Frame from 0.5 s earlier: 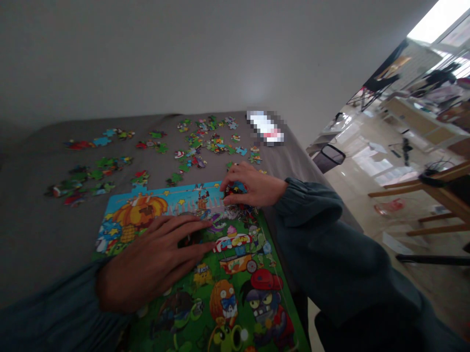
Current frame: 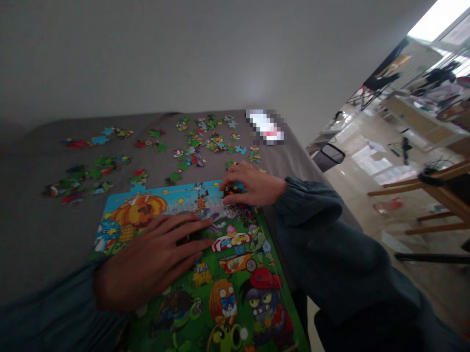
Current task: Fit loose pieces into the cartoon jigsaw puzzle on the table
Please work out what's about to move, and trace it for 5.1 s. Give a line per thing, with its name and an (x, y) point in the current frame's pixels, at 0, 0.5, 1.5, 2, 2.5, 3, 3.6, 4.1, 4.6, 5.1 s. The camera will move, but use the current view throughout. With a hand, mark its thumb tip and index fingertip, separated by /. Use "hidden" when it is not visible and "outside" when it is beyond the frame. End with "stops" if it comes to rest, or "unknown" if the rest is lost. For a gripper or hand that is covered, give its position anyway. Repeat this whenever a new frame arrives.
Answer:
blue and white puzzle piece: (108, 131) (108, 131) (108, 131) (108, 131) (108, 131) (108, 131) (108, 131) (108, 131) (138, 139) (173, 149)
left hand: (198, 253)/(219, 245) (199, 253)/(219, 245) (191, 244)/(200, 241) (180, 244)/(186, 254) (182, 234)/(192, 237) unknown
right hand: (223, 204)/(221, 194) (223, 204)/(221, 194) (263, 133)/(257, 126) (255, 147)/(250, 143) (241, 162)/(236, 158) (239, 165)/(234, 161) (239, 164)/(233, 159) (244, 150)/(238, 150) (249, 145)/(241, 145) (250, 145)/(241, 144)

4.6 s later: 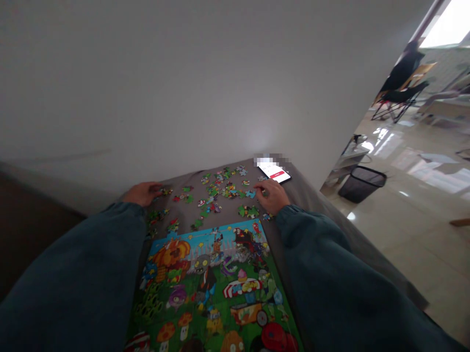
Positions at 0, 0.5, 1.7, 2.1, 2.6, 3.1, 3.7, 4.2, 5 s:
blue and white puzzle piece: (177, 197) (199, 202) (237, 228) (233, 230) stops
left hand: (165, 192)/(162, 187) (192, 200)/(193, 198) (234, 238)/(241, 231) (230, 239)/(235, 237) (231, 238)/(237, 233) stops
right hand: (259, 189)/(252, 190) (258, 189)/(251, 189) (256, 194)/(250, 194) (256, 194)/(250, 194) (256, 194)/(250, 194) (256, 194)/(250, 194) (260, 190)/(255, 190) (257, 193)/(251, 192) (247, 207)/(242, 199)

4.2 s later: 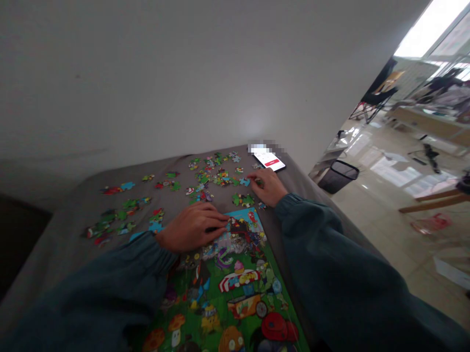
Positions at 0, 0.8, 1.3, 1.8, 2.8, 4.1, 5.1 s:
right hand: (252, 182)/(245, 180) (241, 195)/(235, 187) (224, 189)/(223, 178) (243, 233)/(240, 215) (238, 233)/(235, 215) (244, 197)/(234, 196) (233, 218)/(231, 213)

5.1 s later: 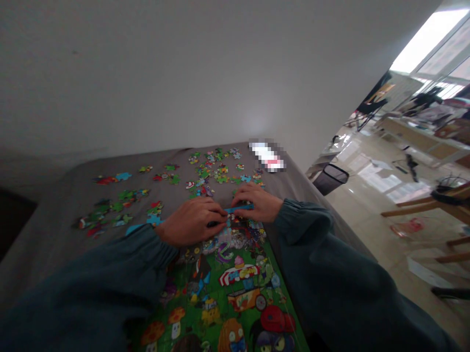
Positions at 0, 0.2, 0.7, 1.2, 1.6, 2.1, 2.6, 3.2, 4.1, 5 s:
blue and red puzzle piece: (201, 182) (201, 182) (200, 181) (241, 211) (257, 212) stops
right hand: (234, 213)/(231, 209) (227, 190)/(221, 187) (205, 186)/(197, 182) (243, 214)/(238, 211) (258, 219)/(252, 213) (253, 225)/(252, 219) (251, 223)/(245, 214) (258, 235)/(246, 238) (261, 227)/(245, 228) (261, 215)/(250, 217)

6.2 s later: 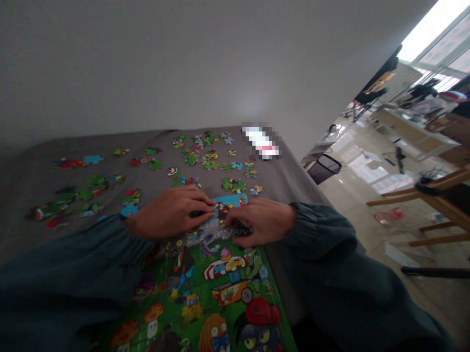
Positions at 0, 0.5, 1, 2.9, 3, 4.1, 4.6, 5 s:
left hand: (212, 214)/(215, 213) (211, 214)/(215, 213) (212, 215)/(215, 213) (210, 218)/(208, 219) stops
right hand: (235, 244)/(227, 227) (241, 234)/(233, 224) (238, 222)/(245, 216) (209, 156)/(207, 149) (207, 162)/(203, 153) (197, 161)/(195, 152) (201, 166)/(194, 151) (202, 165)/(200, 145)

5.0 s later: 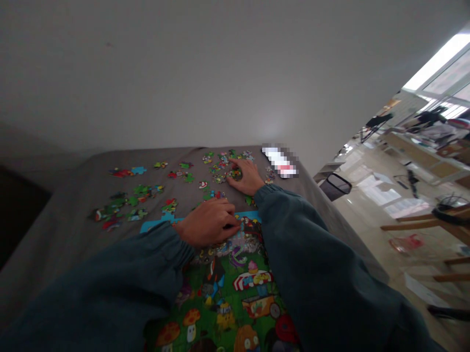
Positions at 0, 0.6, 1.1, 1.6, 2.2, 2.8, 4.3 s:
gray patterned puzzle piece: (248, 156) (248, 156) (248, 156) (248, 156) (243, 162) (236, 169) (225, 236)
left hand: (239, 228)/(235, 231) (239, 228)/(236, 230) (238, 228)/(234, 230) (239, 228)/(234, 230) (238, 230)/(235, 231) (240, 229)/(233, 231) (214, 254)/(221, 245)
right hand: (229, 178)/(227, 161) (228, 180)/(232, 177) (231, 174)/(229, 166) (230, 178)/(231, 175) (223, 167)/(223, 160) (234, 166)/(236, 173) (238, 240)/(229, 238)

